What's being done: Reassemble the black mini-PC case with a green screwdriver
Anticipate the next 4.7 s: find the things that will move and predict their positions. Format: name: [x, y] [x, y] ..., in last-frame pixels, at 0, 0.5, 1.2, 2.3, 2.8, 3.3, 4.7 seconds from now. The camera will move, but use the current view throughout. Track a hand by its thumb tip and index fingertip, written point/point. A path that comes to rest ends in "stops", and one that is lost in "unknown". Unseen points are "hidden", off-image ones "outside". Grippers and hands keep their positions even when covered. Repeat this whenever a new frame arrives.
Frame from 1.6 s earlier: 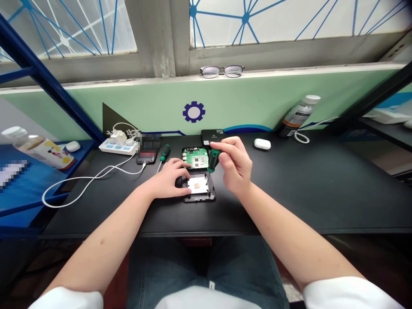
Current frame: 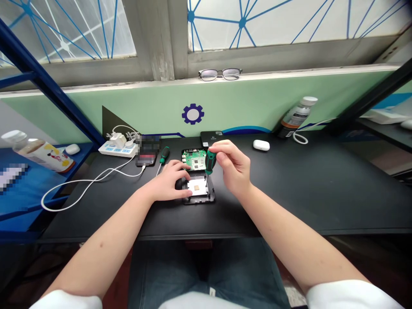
green and black screwdriver: [210, 164] [217, 157] [209, 159] hidden [231, 153] stops
black mini-PC bottom cover with label: [198, 189] [203, 188] [203, 187] [183, 153] [188, 155] [198, 162] [199, 168]
black mini-PC case with green circuit board: [194, 160] [194, 160] [194, 160] [194, 160] [196, 170] [198, 170] [198, 177]
left hand: [191, 194]/[189, 184] [201, 191]/[198, 189] [202, 197]/[198, 192] [180, 156]/[171, 146] [184, 161]/[172, 148] [196, 173]/[186, 155] [192, 180]/[192, 162]
right hand: [219, 153]/[211, 153] [206, 160]/[215, 156] [203, 165]/[206, 156] [217, 148]/[215, 146] [204, 166]/[213, 174] [200, 183]/[194, 154] [201, 183]/[194, 156]

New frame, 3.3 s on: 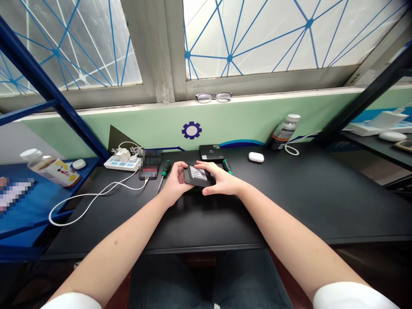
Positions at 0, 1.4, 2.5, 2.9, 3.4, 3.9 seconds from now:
left hand: [196, 185]/[186, 168] [192, 192]/[192, 175] [173, 175]/[174, 178] [174, 175]/[173, 177] [185, 172]/[187, 175] [183, 172]/[188, 172]
right hand: [200, 195]/[194, 168] [201, 195]/[194, 169] [198, 184]/[193, 169] stops

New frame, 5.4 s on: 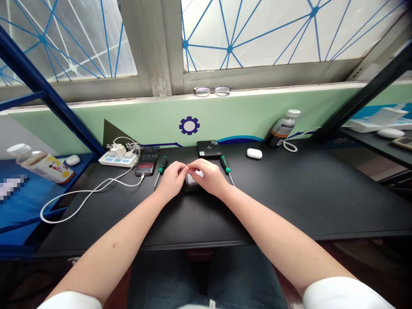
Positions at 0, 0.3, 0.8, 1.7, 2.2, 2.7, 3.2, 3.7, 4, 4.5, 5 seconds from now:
black mini-PC bottom cover with label: [194, 179] [194, 179] [194, 179] [194, 179] [194, 179] [194, 179] [194, 179] [196, 177] [197, 177] [200, 180] [203, 182]
black mini-PC case with green circuit board: [194, 186] [194, 186] [194, 186] [194, 186] [194, 186] [194, 186] [194, 186] [197, 186] [198, 186] [201, 189] [204, 192]
left hand: [187, 168]/[187, 173] [188, 168]/[189, 173] [168, 170]/[170, 173] [169, 172]/[170, 176] [170, 169]/[173, 173] [182, 178]/[185, 182] [187, 182]/[188, 187] [190, 186]/[193, 180] [189, 198]/[191, 187] [194, 198]/[193, 175] [197, 206]/[193, 170]
right hand: [190, 170]/[186, 172] [191, 171]/[188, 174] [205, 164]/[200, 167] [203, 169]/[199, 173] [204, 170]/[199, 173] [211, 159]/[205, 161] [215, 157]/[209, 158] [221, 154]/[223, 151] [217, 164]/[222, 159] [222, 146]/[225, 133] [213, 154]/[215, 141]

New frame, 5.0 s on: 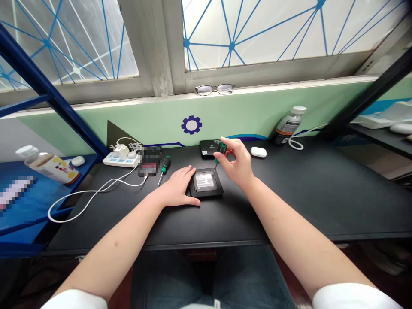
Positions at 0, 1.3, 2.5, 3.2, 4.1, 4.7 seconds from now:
right hand: [216, 153]/[218, 140] [221, 150]/[221, 143] [215, 154]/[223, 149] [217, 152]/[219, 145] [222, 149]/[223, 147] [224, 150]/[216, 148]

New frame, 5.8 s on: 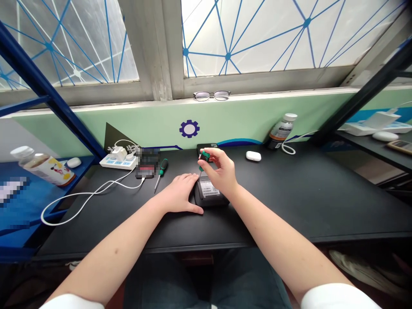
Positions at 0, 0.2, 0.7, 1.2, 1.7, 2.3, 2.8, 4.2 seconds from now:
black mini-PC case with green circuit board: [212, 200] [212, 200] [212, 200] [210, 200] [211, 200] [210, 200] [210, 200] [204, 194]
left hand: [204, 213]/[201, 177] [203, 213]/[201, 177] [203, 213]/[200, 177] [203, 212]/[202, 177] [203, 212]/[201, 177] [203, 212]/[201, 177] [202, 212]/[202, 177] [199, 200]/[198, 175]
right hand: [199, 161]/[202, 152] [201, 160]/[198, 151] [205, 154]/[199, 149] [201, 159]/[197, 153] [201, 154]/[201, 151] [199, 159]/[195, 152] [194, 161]/[195, 152] [192, 171]/[192, 159]

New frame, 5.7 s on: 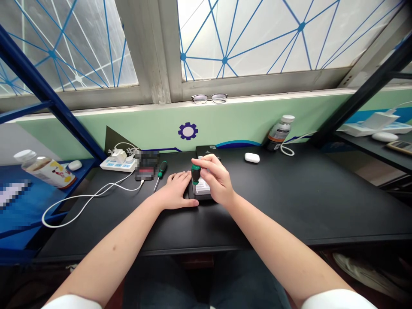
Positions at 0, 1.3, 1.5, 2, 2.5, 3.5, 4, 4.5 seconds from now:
green and black screwdriver: [196, 174] [227, 153] [230, 175] [223, 179] [223, 179] [223, 179] [223, 179] hidden
black mini-PC bottom cover with label: [203, 186] [200, 185] [195, 173] [176, 168] hidden hidden hidden hidden
black mini-PC case with green circuit board: [203, 197] [202, 194] [198, 180] [177, 166] [182, 169] [183, 158] stops
closed black mini-PC: [207, 152] [207, 152] [207, 152] [207, 152] [207, 152] [207, 152] [209, 154] [191, 161]
left hand: [199, 203]/[197, 175] [200, 204]/[199, 172] [198, 189]/[189, 163] [187, 176]/[174, 155] [177, 173]/[174, 161] [179, 177]/[179, 164] [179, 176]/[179, 164] [195, 186]/[185, 161]
right hand: [203, 168]/[192, 163] [220, 151]/[221, 147] [225, 165]/[224, 164] [178, 186]/[180, 159] [191, 175]/[181, 166] [189, 164]/[184, 154] [204, 158]/[210, 150] [203, 152]/[202, 151]

